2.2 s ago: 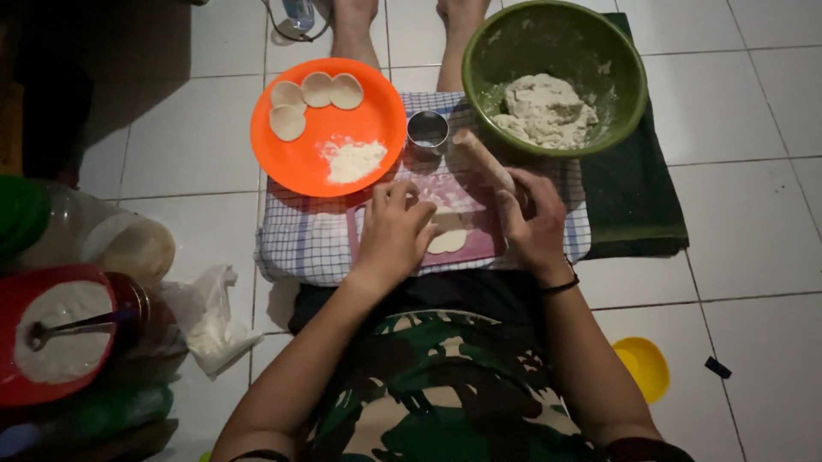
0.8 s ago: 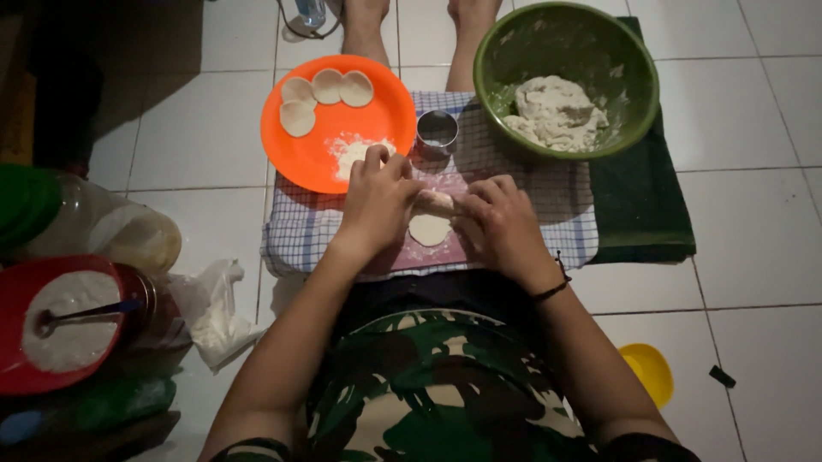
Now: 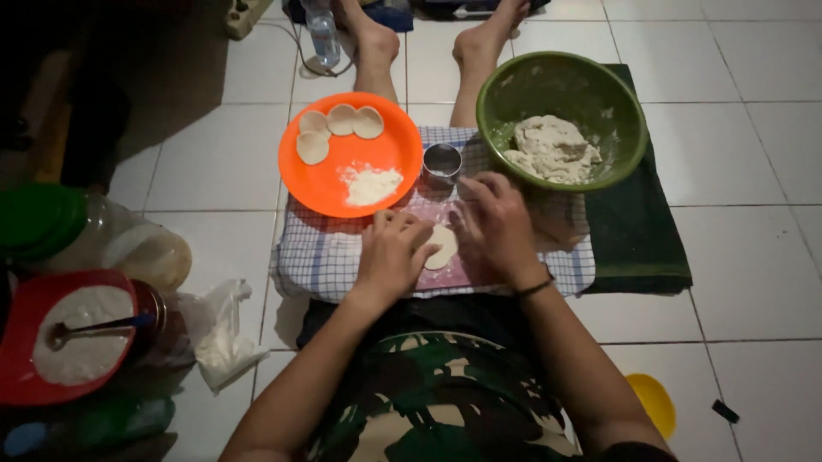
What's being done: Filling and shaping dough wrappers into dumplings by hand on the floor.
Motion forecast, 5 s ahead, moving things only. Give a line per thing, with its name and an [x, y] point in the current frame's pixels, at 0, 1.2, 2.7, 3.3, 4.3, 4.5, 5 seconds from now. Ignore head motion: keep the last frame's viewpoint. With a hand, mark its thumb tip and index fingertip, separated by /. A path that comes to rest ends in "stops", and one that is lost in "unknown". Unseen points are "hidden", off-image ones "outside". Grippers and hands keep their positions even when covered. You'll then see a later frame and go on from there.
round metal cutter: [442, 166] [477, 188] [442, 232] stops
left hand: [439, 249]/[433, 229] [448, 236]/[445, 209] [421, 212]/[424, 204] [426, 217]/[430, 214] [430, 221]/[433, 224] [430, 222]/[429, 228] [438, 215]/[443, 213]
right hand: [457, 207]/[458, 182] [473, 207]/[485, 211] [443, 258]/[459, 236] [453, 235]/[452, 209] [458, 224]/[457, 226] [461, 227]/[461, 228] [450, 226]/[456, 229]

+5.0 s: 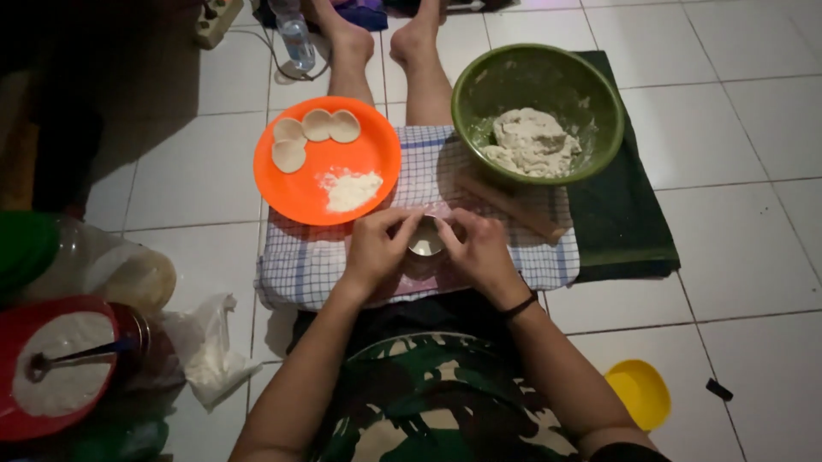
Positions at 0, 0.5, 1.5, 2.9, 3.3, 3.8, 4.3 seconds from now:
round metal cutter: [425, 236] [427, 237] [421, 236] [415, 175] stops
thin strip of dough trimmings: hidden hidden hidden [415, 232] [467, 204] [458, 227] [452, 221]
left hand: [422, 217]/[427, 215] [420, 216]/[424, 219] [382, 208]/[399, 211] [408, 223]/[412, 217] [412, 229]/[415, 225] [432, 247]/[423, 230] [434, 265]/[426, 235]
right hand: [435, 227]/[442, 230] [433, 223]/[436, 222] [420, 265]/[416, 203] [433, 215]/[426, 216] [486, 187]/[482, 187] [485, 227]/[466, 211] [457, 219]/[456, 212]

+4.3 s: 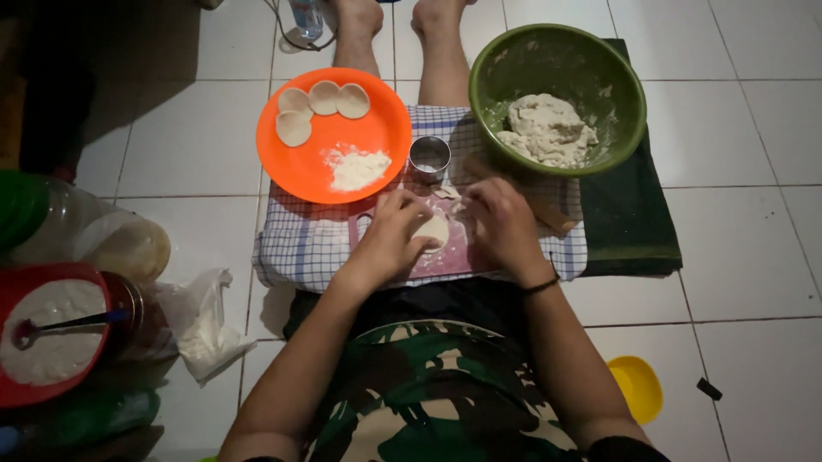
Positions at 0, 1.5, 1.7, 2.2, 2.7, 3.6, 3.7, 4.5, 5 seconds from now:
flat round dough wrapper: [432, 231] [327, 124] [332, 126] [323, 125] stops
thin strip of dough trimmings: [460, 205] [454, 207] [463, 207] [485, 206] [461, 210] [444, 209] [433, 213] [444, 217] [444, 217]
left hand: [439, 249]/[432, 218] [330, 115]/[327, 104] [336, 110]/[335, 95] [467, 143]/[466, 129] [454, 203]/[453, 196] [408, 179]/[414, 177] [404, 176]/[413, 173] [420, 184]/[425, 190] [537, 109]/[538, 102]
right hand: [465, 204]/[464, 196] [451, 211]/[461, 203] [458, 209]/[466, 203] [490, 196]/[490, 196] [475, 229]/[469, 213] [450, 210]/[449, 206] [448, 229]/[440, 210] [492, 169]/[515, 151] [586, 130]/[589, 114]

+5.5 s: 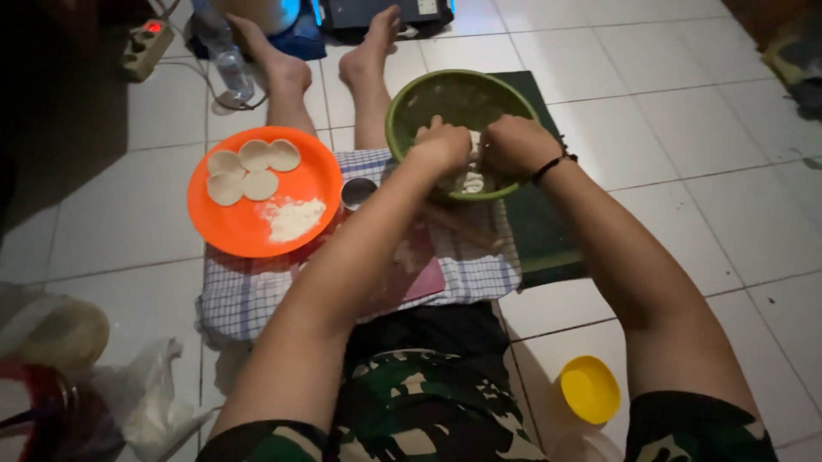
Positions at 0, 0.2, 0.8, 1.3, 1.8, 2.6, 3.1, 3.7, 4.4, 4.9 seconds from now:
thin strip of dough trimmings: [390, 255] [390, 255] [390, 255] [390, 255] [390, 255] [390, 255] [390, 255] [390, 255] [390, 255] [371, 253]
small lump of dough: hidden hidden hidden hidden hidden hidden [483, 123] [504, 106] [403, 237] [352, 240]
left hand: [474, 157]/[460, 156] [470, 157]/[458, 158] [477, 162]/[457, 154] [467, 155]/[453, 157] [475, 157]/[464, 154] [469, 155]/[461, 149] [465, 156]/[455, 155] [430, 119]/[434, 110] [336, 229]/[338, 221] [344, 235]/[348, 228]
right hand: [483, 157]/[497, 156] [490, 160]/[501, 158] [482, 168]/[493, 163] [486, 158]/[480, 132] [483, 155]/[471, 132] [479, 157]/[473, 150] [487, 125]/[472, 118] [514, 113]/[498, 103] [384, 250]/[386, 231] [359, 268]/[350, 242]

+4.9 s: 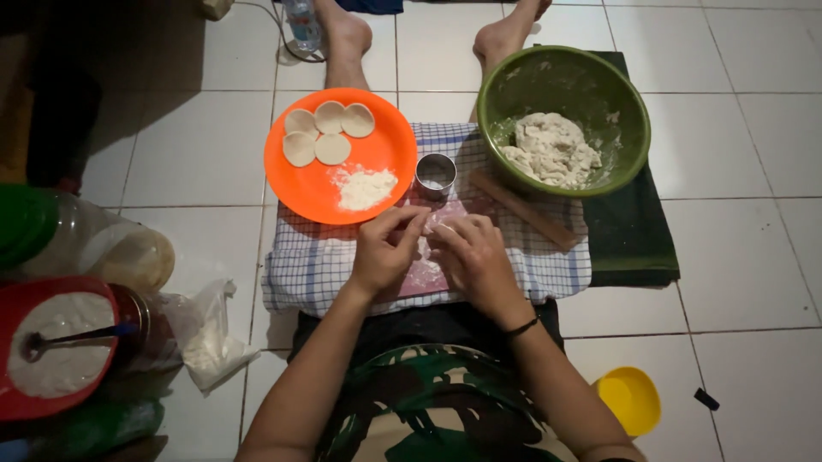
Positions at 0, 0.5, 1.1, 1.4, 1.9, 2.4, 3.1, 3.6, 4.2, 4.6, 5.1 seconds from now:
small lump of dough: [430, 225] [433, 224] [440, 236] [443, 241] [434, 232] [437, 230] [435, 235] [442, 233] [445, 231] [448, 226] [434, 227]
left hand: [425, 220]/[429, 213] [429, 225]/[433, 213] [444, 244]/[441, 213] [445, 240]/[446, 230] [437, 231]/[436, 221] [438, 232]/[437, 224] [442, 243]/[442, 225] [438, 236]/[437, 228] [439, 237]/[437, 226] [440, 243]/[437, 215] [432, 230]/[424, 228]
right hand: [432, 253]/[428, 226] [443, 233]/[438, 208] [441, 242]/[435, 207] [443, 246]/[434, 234] [441, 251]/[439, 202] [429, 254]/[433, 213] [440, 232]/[438, 228] [440, 243]/[439, 228] [440, 240]/[439, 217] [449, 232]/[448, 217] [428, 252]/[439, 204]

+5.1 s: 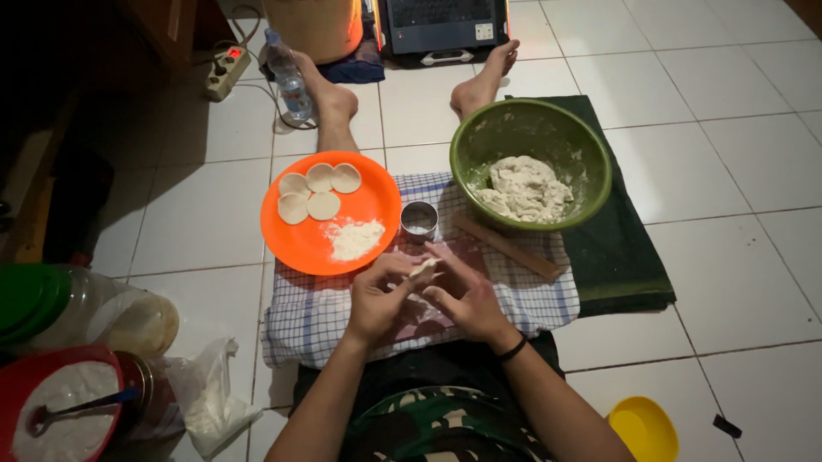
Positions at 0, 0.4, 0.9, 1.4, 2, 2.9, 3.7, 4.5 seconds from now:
left hand: [423, 271]/[416, 269] [436, 285]/[433, 268] [438, 284]/[440, 264] [434, 282]/[425, 269] [419, 268]/[416, 269] [430, 277]/[423, 270] [434, 284]/[430, 270] [433, 288]/[425, 268]
right hand: [420, 292]/[426, 246] [433, 276]/[431, 274] [431, 285]/[428, 278] [433, 290]/[423, 273] [421, 295]/[424, 262] [429, 285]/[430, 265] [430, 280]/[430, 270] [434, 280]/[433, 269]

